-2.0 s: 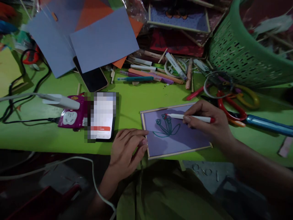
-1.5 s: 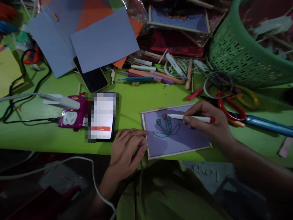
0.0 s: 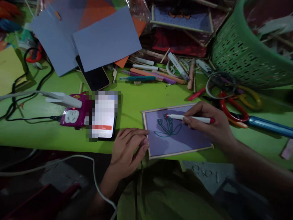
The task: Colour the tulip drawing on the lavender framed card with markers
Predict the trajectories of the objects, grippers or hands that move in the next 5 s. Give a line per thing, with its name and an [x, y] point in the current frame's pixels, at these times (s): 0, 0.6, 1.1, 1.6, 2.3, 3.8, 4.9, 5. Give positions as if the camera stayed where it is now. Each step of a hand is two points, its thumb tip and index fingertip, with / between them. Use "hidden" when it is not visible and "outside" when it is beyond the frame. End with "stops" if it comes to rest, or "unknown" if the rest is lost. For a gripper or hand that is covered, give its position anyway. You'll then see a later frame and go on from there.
lavender framed card with tulip drawing: [177, 131] [177, 131] [177, 131] [177, 131] [177, 131] [177, 131] [186, 143] [184, 144]
white marker with red ends: [190, 119] [191, 118] [191, 119] [191, 119] [190, 119] [211, 107] [229, 136] [230, 138]
left hand: [146, 143]/[148, 144] [146, 143]/[149, 144] [146, 143]/[148, 144] [146, 143]/[148, 144] [146, 144]/[148, 144] [145, 109]/[145, 102] [153, 98]/[144, 107] [151, 99]/[142, 106]
right hand: [181, 119]/[187, 120] [181, 119]/[187, 120] [181, 119]/[188, 120] [182, 119]/[189, 121] [180, 120]/[186, 120] [204, 107]/[204, 104] [239, 148]/[219, 126] [242, 149]/[223, 128]

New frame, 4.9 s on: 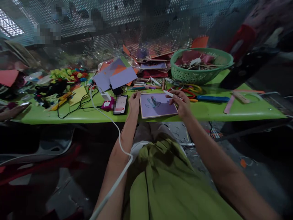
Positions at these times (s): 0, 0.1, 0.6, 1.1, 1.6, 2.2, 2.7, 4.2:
white marker with red ends: [171, 95] [172, 95] [178, 95] [176, 96] [175, 98] [164, 92] [137, 97] hidden
left hand: [142, 90]/[139, 95] [140, 89]/[138, 95] [136, 87]/[137, 94] [137, 89]/[142, 94] [139, 91]/[141, 98] [141, 94]/[143, 95] [136, 91]/[139, 94] [136, 103]/[139, 96]
right hand: [172, 95]/[170, 94] [173, 95]/[170, 94] [179, 94]/[177, 94] [178, 96]/[176, 96] [175, 97]/[174, 97] [164, 91]/[163, 91] [150, 99]/[144, 95] [143, 90]/[142, 89]

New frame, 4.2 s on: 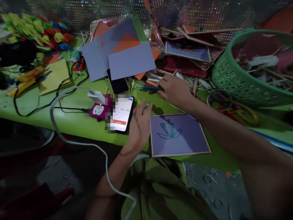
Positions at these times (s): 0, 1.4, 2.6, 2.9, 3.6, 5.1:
teal pen: [150, 89] [204, 124] [193, 129] stops
left hand: [146, 116]/[153, 104] [156, 145]/[157, 143] stops
right hand: [159, 91]/[157, 88] [196, 124]/[195, 120] [181, 132]/[188, 131] stops

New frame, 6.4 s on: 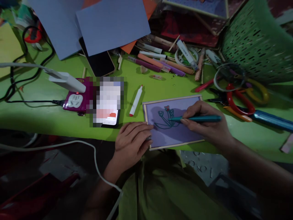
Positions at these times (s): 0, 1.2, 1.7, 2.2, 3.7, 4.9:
teal pen: [195, 119] [191, 116] [191, 116] [192, 116] [198, 116] outside
left hand: [152, 139]/[154, 136] [152, 139]/[153, 137] [152, 139]/[153, 137] [152, 139]/[153, 136] [150, 139]/[152, 137] [143, 151]/[142, 134]
right hand: [177, 122]/[187, 121] [176, 119]/[183, 118] [176, 118]/[183, 118] [176, 119]/[184, 118] [178, 119]/[188, 119] outside/[265, 137]

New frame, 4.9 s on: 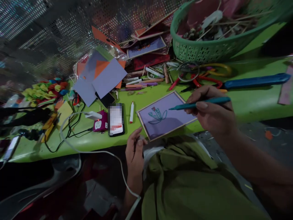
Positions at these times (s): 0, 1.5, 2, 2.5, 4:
lavender framed card with tulip drawing: [167, 116] [167, 116] [167, 116] [167, 116] [165, 124]
teal pen: [201, 105] [186, 181] [170, 168] hidden hidden
left hand: [139, 139]/[139, 131] [158, 181]/[167, 169] [147, 164]/[152, 157] [143, 127]/[142, 123] [147, 132]/[146, 126]
right hand: [197, 105]/[193, 102] [180, 179]/[185, 177] [173, 182]/[173, 164] unknown

